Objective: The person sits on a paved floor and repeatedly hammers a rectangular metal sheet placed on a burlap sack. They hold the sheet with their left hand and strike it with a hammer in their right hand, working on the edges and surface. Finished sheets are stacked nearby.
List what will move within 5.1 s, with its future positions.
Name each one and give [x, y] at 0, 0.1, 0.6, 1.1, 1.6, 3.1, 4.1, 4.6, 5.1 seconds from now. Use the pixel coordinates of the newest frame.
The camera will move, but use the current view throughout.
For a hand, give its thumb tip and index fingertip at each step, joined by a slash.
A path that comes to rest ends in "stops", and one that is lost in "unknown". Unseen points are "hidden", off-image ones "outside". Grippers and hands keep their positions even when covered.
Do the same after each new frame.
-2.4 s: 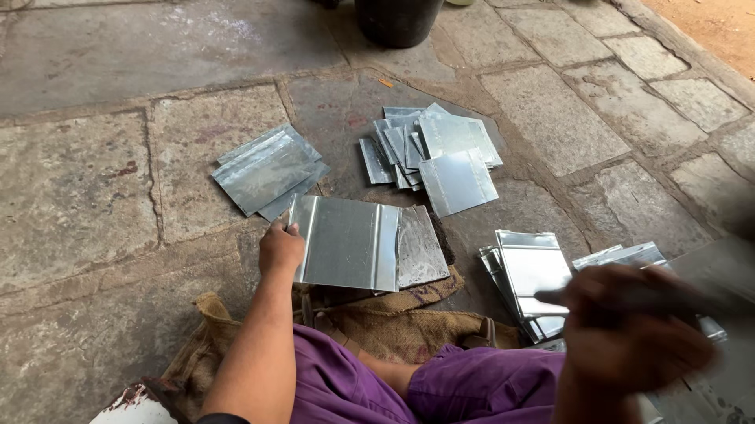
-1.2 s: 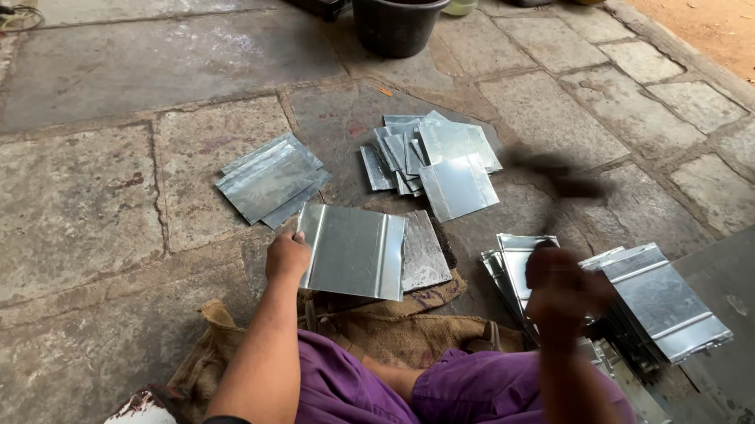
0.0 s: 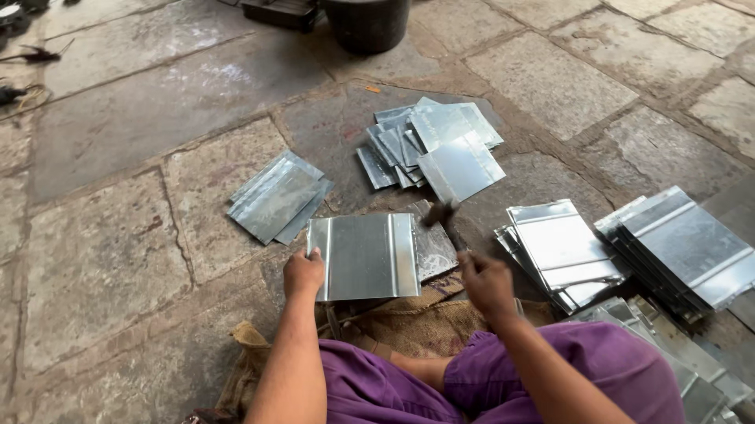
ridged rectangular metal sheet: [362, 257] [363, 258] [361, 258] [363, 258] [358, 256] [352, 222] [353, 250] [344, 253] [342, 251]
dark hammer: [448, 230] [478, 201] [441, 232] [540, 226] [549, 236] [466, 252] [474, 224] [430, 264] [436, 261]
right hand: [466, 255]/[459, 262] [494, 238]/[482, 247] [460, 254]/[455, 259] [523, 257]/[511, 245] [511, 265]/[507, 239] [471, 270]/[468, 284] [486, 267]/[486, 247] [450, 288]/[451, 270] [453, 290]/[455, 278]

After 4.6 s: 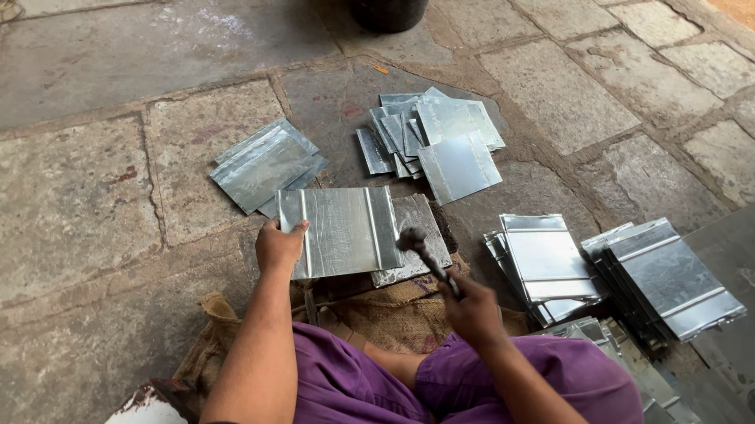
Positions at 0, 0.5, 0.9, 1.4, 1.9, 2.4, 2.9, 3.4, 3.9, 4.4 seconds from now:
dark hammer: [427, 257] [433, 254] [425, 266] [423, 256] [420, 251] [428, 258] [463, 249] [483, 252] [485, 256] [535, 248]
right hand: [444, 283]/[447, 266] [447, 286]/[450, 274] [441, 289]/[444, 279] [439, 277]/[438, 267] [438, 274]/[439, 268] [448, 282]/[446, 273] [470, 272]/[462, 265] [473, 280]/[469, 267] [478, 280]/[468, 267] [504, 275]/[496, 266]

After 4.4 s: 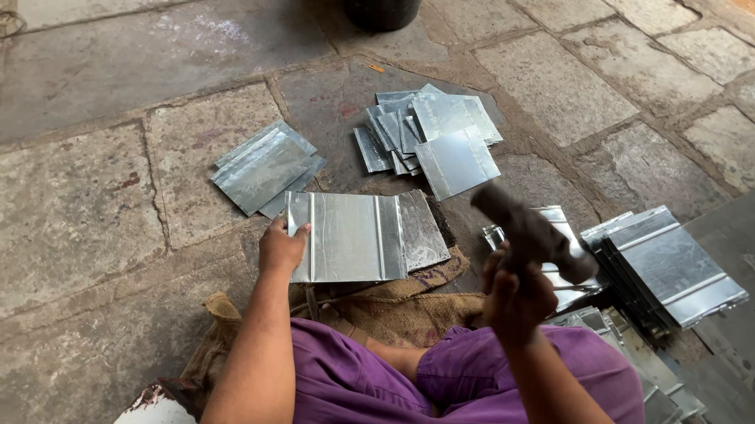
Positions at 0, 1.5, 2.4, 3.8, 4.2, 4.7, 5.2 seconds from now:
dark hammer: [527, 241] [493, 209] [436, 245] [496, 228] [462, 200] [447, 200] [439, 216]
right hand: [497, 269]/[489, 260] [488, 260]/[486, 244] [444, 279]/[444, 272] [477, 262]/[474, 245] [463, 246]/[459, 237] [459, 242]/[454, 236] [449, 250]/[447, 247]

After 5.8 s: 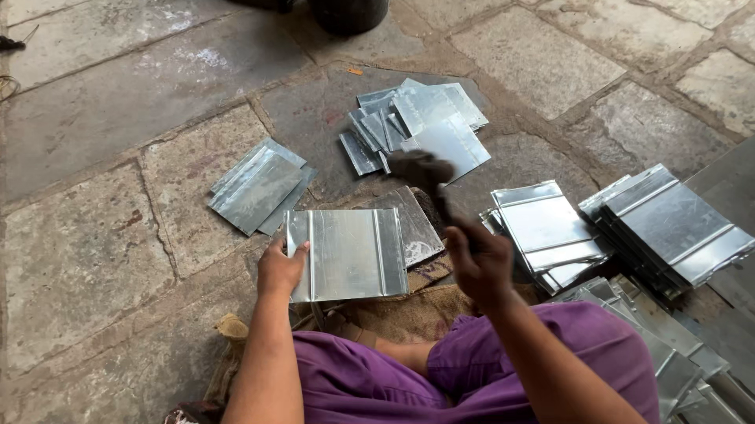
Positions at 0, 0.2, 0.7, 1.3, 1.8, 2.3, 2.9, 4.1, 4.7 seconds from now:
ridged rectangular metal sheet: [347, 254] [348, 256] [346, 258] [347, 259] [348, 261] [349, 261] [338, 237] [342, 234] [346, 234]
dark hammer: [434, 191] [453, 219] [456, 211] [442, 216] [415, 213] [428, 215] [680, 234] [463, 201] [493, 172]
right hand: [450, 238]/[446, 231] [449, 249]/[447, 242] [455, 246]/[445, 235] [443, 240]/[442, 233] [430, 237]/[427, 237] [440, 239]/[442, 246] [611, 249]/[604, 223] [481, 260]/[469, 243] [490, 242]/[477, 248]

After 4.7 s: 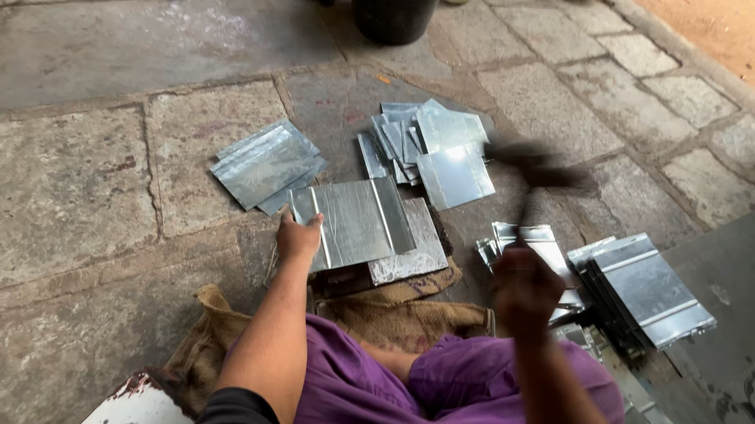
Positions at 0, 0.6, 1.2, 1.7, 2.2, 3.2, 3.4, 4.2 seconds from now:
dark hammer: [530, 194] [485, 206] [485, 211] [427, 240] [420, 255] [662, 305] [417, 260] [451, 204]
left hand: [321, 215]/[287, 209] [321, 216]/[291, 217] [321, 217]/[291, 216] [324, 217]/[294, 215] [325, 221]/[294, 220] [329, 220]/[302, 221] stops
right hand: [512, 256]/[496, 260] [487, 261]/[481, 263] [478, 267]/[478, 254] [434, 281]/[432, 278] [448, 287]/[449, 285] [506, 289]/[502, 278] [436, 291]/[437, 284] [469, 261]/[460, 266]

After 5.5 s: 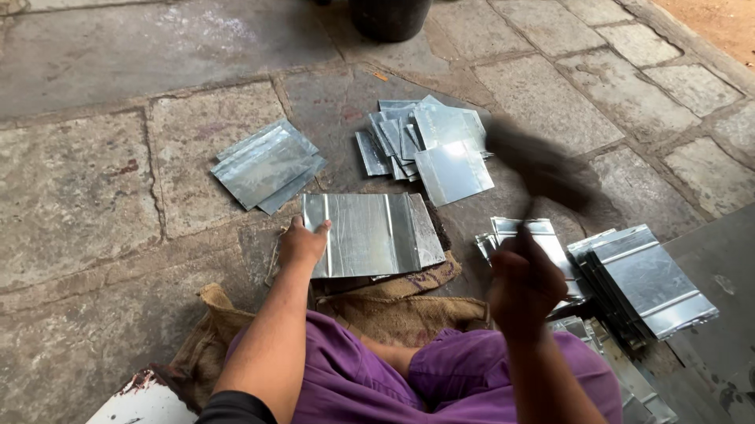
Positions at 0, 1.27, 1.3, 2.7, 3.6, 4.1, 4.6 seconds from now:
dark hammer: [534, 194] [625, 207] [658, 233] [443, 234] [480, 187] [430, 213] [417, 240]
right hand: [502, 255]/[495, 251] [513, 258]/[517, 241] [512, 264]/[517, 249] [440, 273]/[437, 272] [483, 246]/[484, 236] [447, 256]/[446, 252] [436, 269]/[437, 268]

